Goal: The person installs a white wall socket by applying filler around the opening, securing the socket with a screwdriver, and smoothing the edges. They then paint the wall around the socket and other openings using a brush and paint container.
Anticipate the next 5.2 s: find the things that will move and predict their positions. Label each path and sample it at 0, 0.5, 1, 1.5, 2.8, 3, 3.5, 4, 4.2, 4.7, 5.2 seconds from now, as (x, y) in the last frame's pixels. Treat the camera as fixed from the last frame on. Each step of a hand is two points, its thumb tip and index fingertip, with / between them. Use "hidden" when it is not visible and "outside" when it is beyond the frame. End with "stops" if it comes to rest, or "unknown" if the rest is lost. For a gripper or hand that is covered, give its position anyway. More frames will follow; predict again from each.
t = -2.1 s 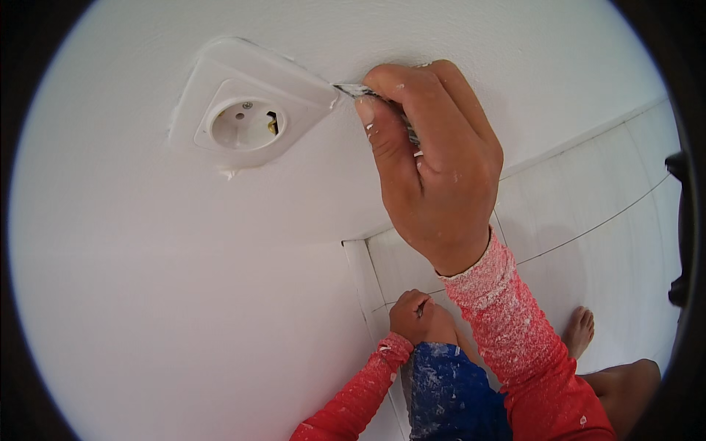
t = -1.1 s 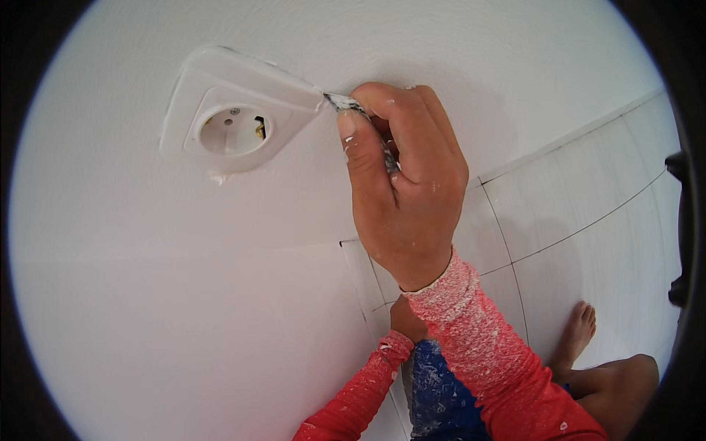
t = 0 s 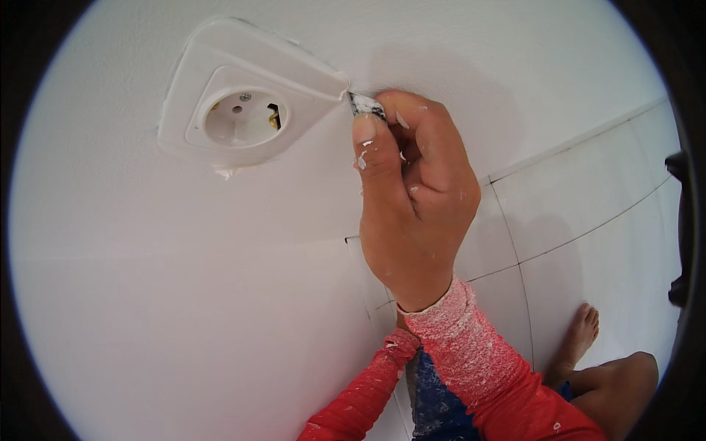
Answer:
small paint-stained metal cutter blade: (370, 112) (360, 117) (356, 131) (349, 129) (326, 169) (335, 165) (361, 125) (362, 113) (362, 106) stops
left hand: (442, 302)/(436, 292) (445, 301)/(441, 296) (445, 294)/(442, 292) (445, 292)/(443, 292) (449, 299)/(447, 298) (446, 301)/(444, 300) (445, 302)/(442, 301) (443, 307)/(440, 305) stops
right hand: (366, 128)/(369, 121) (349, 124)/(359, 117) (356, 114)/(357, 110) (356, 104)/(354, 104) (326, 151)/(331, 145) (331, 146)/(339, 146) (345, 116)/(363, 127) (338, 121)/(365, 137) (341, 114)/(366, 131) (344, 104)/(365, 122) (340, 111)/(361, 125)

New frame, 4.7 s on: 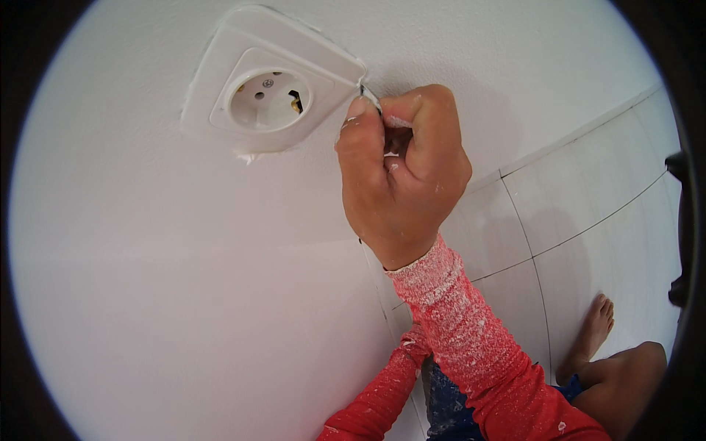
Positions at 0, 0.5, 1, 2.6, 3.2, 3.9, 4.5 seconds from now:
small paint-stained metal cutter blade: (375, 104) (375, 102) (378, 103) (457, 247) (409, 129) (402, 127) (394, 120)
left hand: (459, 303)/(455, 302) (455, 306)/(451, 305) (454, 311)/(449, 309) (435, 252)/(433, 264) (452, 305)/(440, 315) stops
right hand: (357, 103)/(378, 119) (354, 110)/(375, 123) (357, 104)/(383, 116) (455, 262)/(460, 260) (393, 117)/(404, 117) (387, 108)/(397, 117) (384, 112)/(405, 125)

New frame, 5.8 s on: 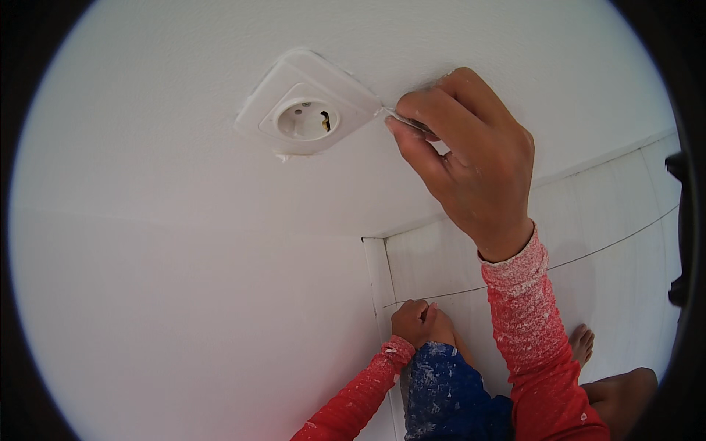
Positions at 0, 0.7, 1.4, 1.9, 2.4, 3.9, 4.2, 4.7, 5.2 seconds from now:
small paint-stained metal cutter blade: (417, 126) (407, 131) (421, 140) (419, 134) (397, 173) (398, 166) (397, 166) (398, 163) (392, 133)
right hand: (407, 121)/(415, 115) (395, 117)/(411, 123) (401, 140)/(412, 134) (400, 138)/(411, 149) (388, 129)/(390, 136) (398, 120)/(399, 132) (387, 126)/(393, 135) (393, 121)/(394, 128) (382, 134)/(386, 138)

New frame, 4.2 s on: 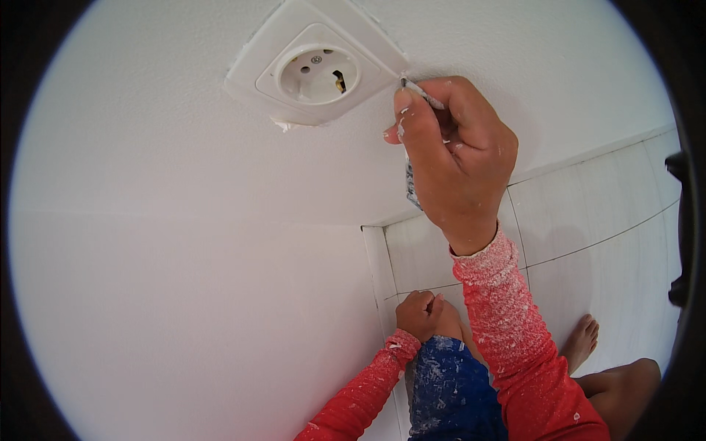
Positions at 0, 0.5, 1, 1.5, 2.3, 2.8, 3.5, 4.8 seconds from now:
small paint-stained metal cutter blade: (413, 146) (415, 142) (406, 108) (408, 137) (413, 106) (409, 102) (416, 105) (419, 82)
right hand: (403, 100)/(408, 111) (410, 94)/(410, 102) (396, 109)/(399, 114) (397, 98)/(403, 109) (396, 104)/(401, 115) (393, 102)/(403, 116) (395, 100)/(404, 111) (429, 85)/(430, 73)

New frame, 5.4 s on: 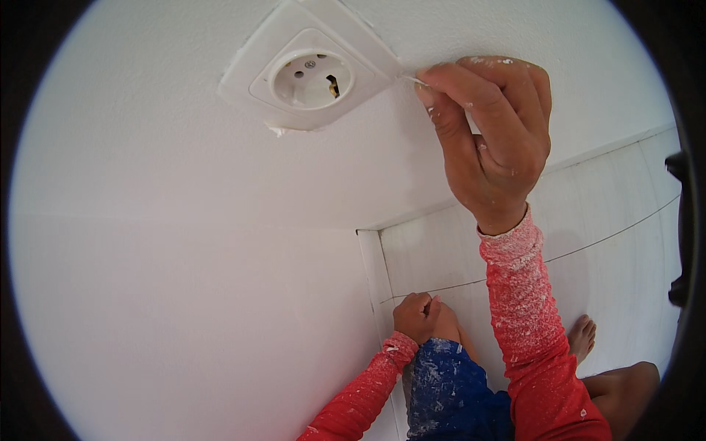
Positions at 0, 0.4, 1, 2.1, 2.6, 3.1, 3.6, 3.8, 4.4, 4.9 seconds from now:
small paint-stained metal cutter blade: (420, 83) (418, 83) (417, 83) (419, 85) (411, 89) (406, 84) (409, 86) (407, 86) (429, 78) (449, 72)
right hand: (427, 86)/(430, 76) (424, 85)/(427, 75) (423, 85)/(427, 76) (425, 87)/(428, 78) (424, 93)/(422, 83) (417, 91)/(415, 82) (413, 93)/(417, 81) (412, 93)/(414, 80) (399, 100)/(399, 101) (466, 72)/(449, 70)

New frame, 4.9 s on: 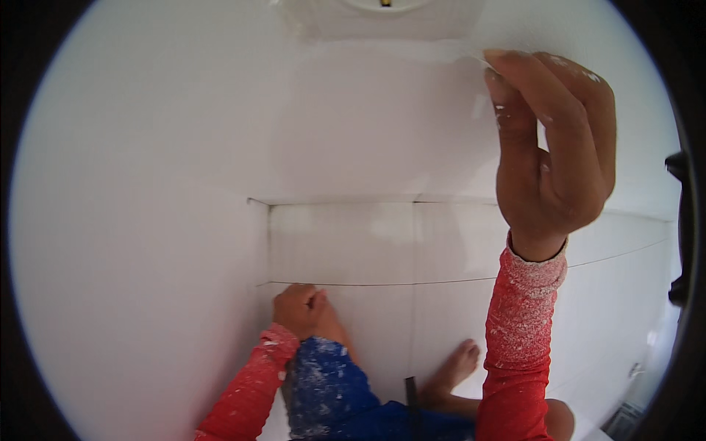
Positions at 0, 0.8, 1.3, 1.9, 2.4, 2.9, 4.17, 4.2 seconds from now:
small paint-stained metal cutter blade: (484, 62) (491, 50) (489, 47) (481, 45) (495, 152) (477, 408) (496, 374) (495, 373)
left hand: (324, 294)/(311, 303) (321, 288)/(310, 301) (321, 288)/(311, 301) (320, 288)/(310, 300) (318, 276)/(320, 270) (285, 5)/(265, 29) outside outside
right hand: (494, 72)/(496, 59) (497, 52)/(487, 45) (495, 55)/(482, 46) (493, 55)/(477, 46) (498, 167)/(503, 159) (478, 412)/(482, 411) (493, 380)/(495, 373) (493, 381)/(494, 373)

